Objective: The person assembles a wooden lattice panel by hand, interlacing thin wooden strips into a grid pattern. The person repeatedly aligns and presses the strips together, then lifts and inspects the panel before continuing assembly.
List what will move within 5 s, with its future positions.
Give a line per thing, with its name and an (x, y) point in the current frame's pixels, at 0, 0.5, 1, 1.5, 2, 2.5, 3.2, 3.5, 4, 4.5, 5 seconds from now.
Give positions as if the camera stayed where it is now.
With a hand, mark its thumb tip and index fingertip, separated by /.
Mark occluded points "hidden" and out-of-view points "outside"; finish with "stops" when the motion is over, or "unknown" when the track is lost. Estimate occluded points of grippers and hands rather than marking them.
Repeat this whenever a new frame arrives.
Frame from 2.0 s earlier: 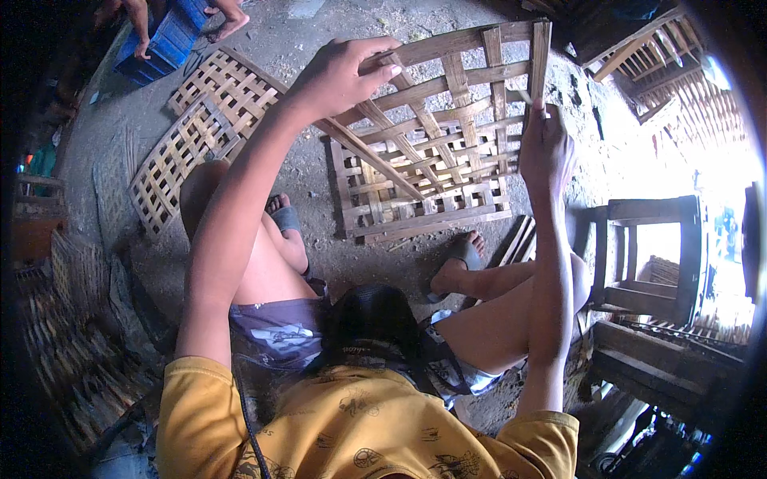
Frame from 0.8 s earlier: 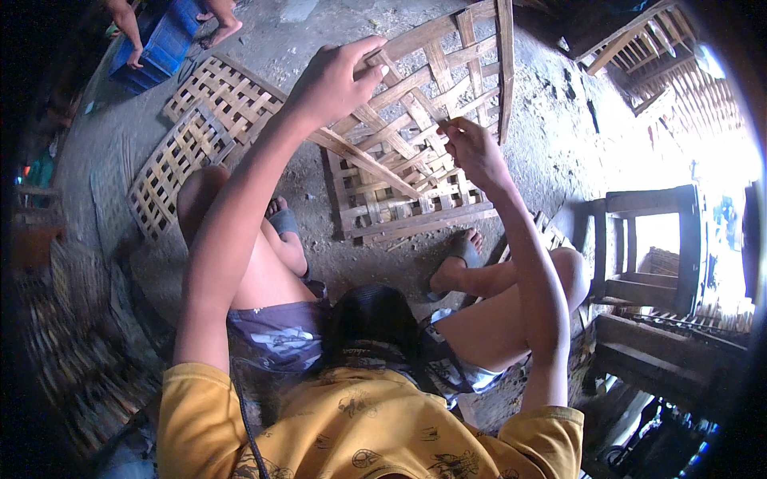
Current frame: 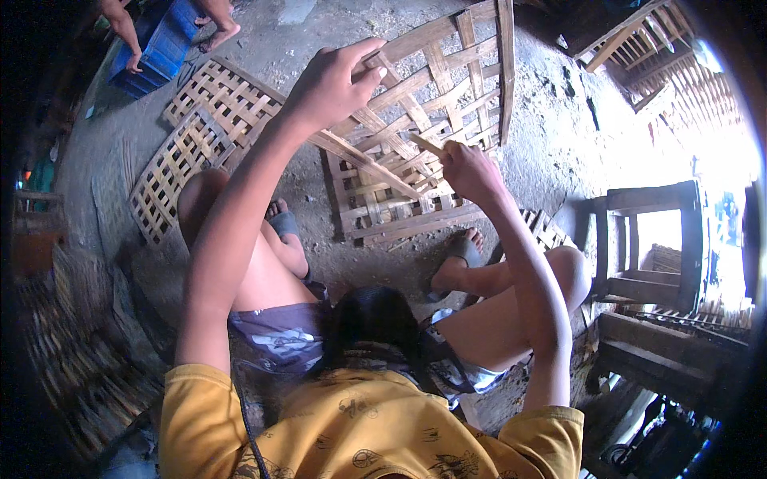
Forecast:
woven bamboo lattice panel: (419, 113) (419, 112) (419, 106) (413, 104) (418, 100) (413, 98) (420, 102) (422, 107) (444, 118) (422, 114) (441, 121)
short thin bamboo strip: (431, 147) (434, 151) (381, 161) (372, 161) (373, 162) (369, 160) (380, 175) (407, 144) (531, 76) (494, 107) (506, 102)
left hand: (381, 71)/(380, 41) (378, 70)/(377, 40) (377, 79)/(389, 43) (375, 72)/(383, 39) (377, 75)/(379, 46) (375, 77)/(379, 43) (368, 79)/(376, 49) (379, 71)/(377, 54) (399, 84)/(372, 78) (394, 88)/(371, 83) (395, 88)/(376, 84)
right hand: (443, 157)/(445, 160) (442, 156)/(447, 161) (403, 169)/(403, 173) (397, 174)/(403, 176) (398, 176)/(396, 162) (395, 177)/(394, 163) (401, 182)/(404, 179) (428, 161)/(433, 161) (534, 98)/(535, 103) (514, 126)/(516, 124) (518, 123)/(516, 123)

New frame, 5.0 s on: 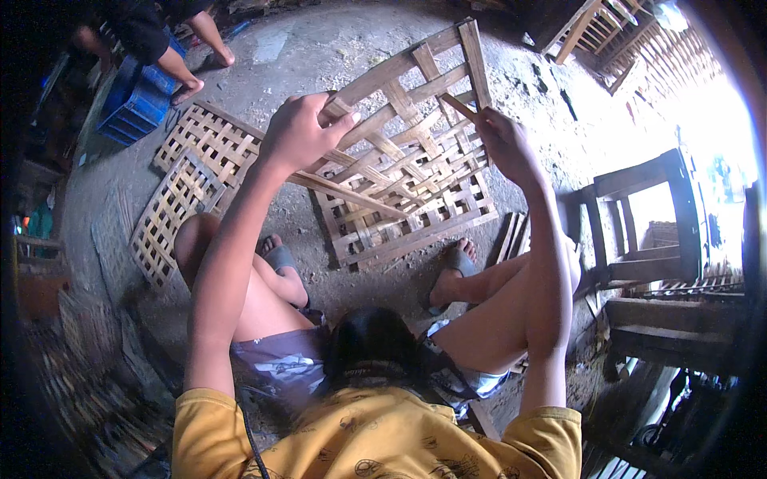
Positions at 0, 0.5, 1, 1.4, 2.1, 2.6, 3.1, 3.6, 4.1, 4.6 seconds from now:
short thin bamboo strip: (463, 109) (455, 134) (463, 147) (446, 123) (447, 132) (454, 78) (466, 68) (469, 90) (463, 78) (452, 72)
left hand: (351, 117)/(335, 115) (349, 119)/(330, 118) (336, 117)/(319, 117) (345, 120)/(327, 120) (338, 123)/(320, 125) (356, 126)/(336, 124) (351, 123)/(328, 124) (342, 120)/(325, 119) (349, 124)/(330, 120) (348, 125)/(327, 125)
right hand: (477, 127)/(476, 127) (473, 145)/(470, 145) (468, 147)/(471, 151) (460, 135)/(465, 141) (462, 139)/(468, 145) (466, 104)/(465, 128) (478, 103)/(474, 121) (482, 112)/(482, 134) (475, 110)/(476, 123) (471, 104)/(470, 118)

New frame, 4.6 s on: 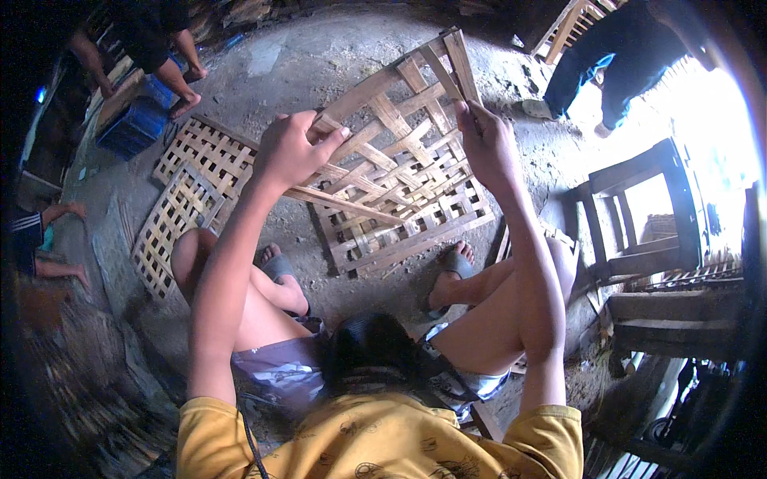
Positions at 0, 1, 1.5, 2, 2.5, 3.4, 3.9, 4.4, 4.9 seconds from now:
short thin bamboo strip: (443, 75) (470, 67) (434, 83) (453, 78) (430, 126) (438, 152) (436, 155) (441, 163) (452, 166)
right hand: (462, 105)/(463, 120) (468, 103)/(472, 116) (452, 111)/(459, 119) (459, 104)/(460, 121) (442, 151)/(448, 166) (456, 182)/(455, 185) (449, 169)/(453, 179) (454, 182)/(462, 190) (460, 175)/(469, 182)

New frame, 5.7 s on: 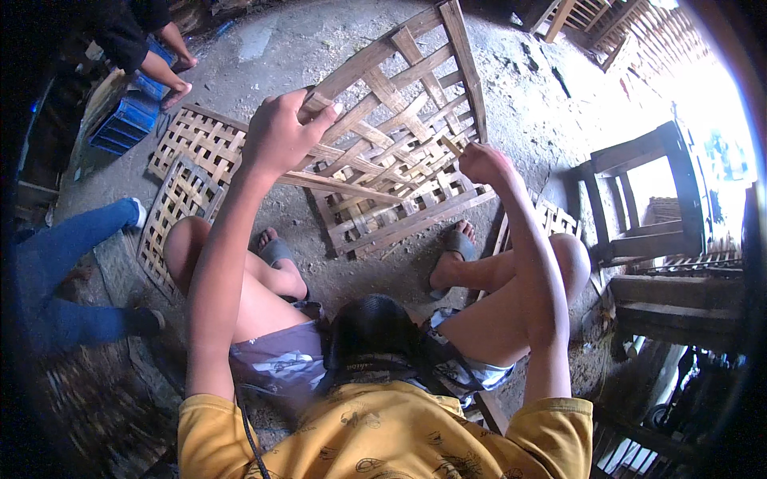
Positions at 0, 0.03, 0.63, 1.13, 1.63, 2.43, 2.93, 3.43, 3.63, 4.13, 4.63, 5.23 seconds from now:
short thin bamboo strip: (454, 147) (454, 148) (442, 150) (419, 164) (416, 170) (419, 152) (439, 141) (456, 139) (454, 126) (492, 58) (397, 126) (410, 170)
left hand: (335, 109)/(319, 110) (336, 108)/(319, 110) (336, 103)/(320, 105) (335, 102)/(319, 104) (338, 102)/(322, 103) (324, 106)/(309, 108) (335, 103)/(319, 106) (343, 103)/(325, 106) (328, 105)/(311, 108) (331, 132)/(342, 102) (319, 115)/(335, 92) (311, 120)/(321, 106)
right hand: (461, 157)/(468, 162) (460, 156)/(467, 161) (452, 167)/(454, 170) (436, 183)/(436, 181) (433, 182)/(433, 183) (422, 176)/(431, 180) (447, 149)/(448, 160) (464, 142)/(466, 153) (464, 136)/(467, 142) (497, 93)/(493, 85) (415, 136)/(422, 150) (411, 174)/(423, 182)

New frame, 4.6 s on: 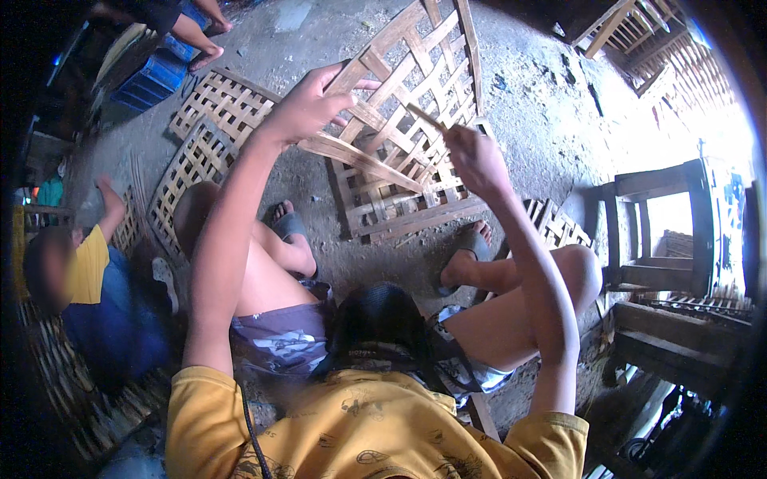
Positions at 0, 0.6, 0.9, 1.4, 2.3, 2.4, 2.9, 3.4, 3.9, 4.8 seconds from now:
woven bamboo lattice panel: (410, 105) (412, 102) (413, 103) (453, 124) (428, 120) (438, 123) (437, 120) (424, 115) (429, 114) (447, 129)
short thin bamboo strip: (430, 120) (434, 166) (464, 108) (471, 98) (493, 69) (530, 50) (538, 61) (493, 75) (497, 75) (501, 84)
left hand: (353, 97)/(372, 76) (344, 102)/(356, 89) (352, 102)/(359, 93) (381, 125)/(383, 119) (364, 124)/(371, 116) (367, 125)/(376, 117) (368, 129)/(378, 120) (360, 121)/(367, 111) (366, 122)/(363, 115) (388, 146)/(394, 131)
right hand: (447, 133)/(452, 148) (435, 170)/(446, 180) (464, 119)/(462, 134) (495, 108)/(506, 91) (518, 100)/(503, 71) (533, 97)/(530, 73) (540, 100)/(540, 89) (512, 118)/(512, 94) (522, 111)/(516, 90) (500, 116)/(494, 108)

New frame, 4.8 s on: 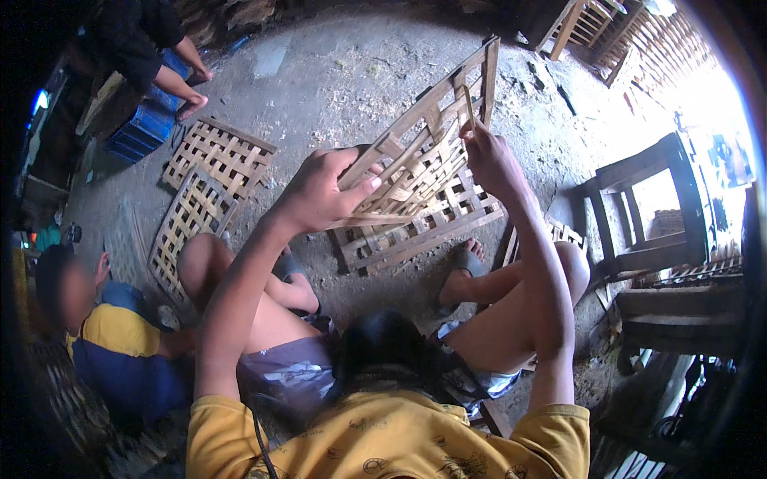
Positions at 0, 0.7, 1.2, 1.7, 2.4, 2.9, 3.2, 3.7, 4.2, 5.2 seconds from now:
woven bamboo lattice panel: (422, 158) (406, 146) (432, 160) (439, 169) (448, 155) (485, 160) (509, 158) (573, 228) (529, 279) (543, 280)
short thin bamboo strip: (469, 108) (420, 179) (421, 192) (463, 184) (465, 182) (436, 222) (443, 202) (442, 196) (432, 204) (438, 184)
left hand: (371, 180)/(375, 167) (360, 167)/(361, 155) (379, 183)/(383, 169) (373, 182)/(374, 170) (446, 255)/(452, 190) (428, 239)/(442, 217) (425, 209)/(441, 191) (427, 204)/(443, 188) (416, 216)/(429, 199) (426, 206)/(434, 187)
right hand: (471, 137)/(465, 131) (443, 195)/(445, 192) (443, 190)/(452, 195) (482, 189)/(480, 189) (450, 141)/(477, 133) (540, 161)/(547, 166) (568, 174)/(572, 173) (582, 295)/(582, 292) (495, 331)/(495, 340) (513, 332)/(513, 341)

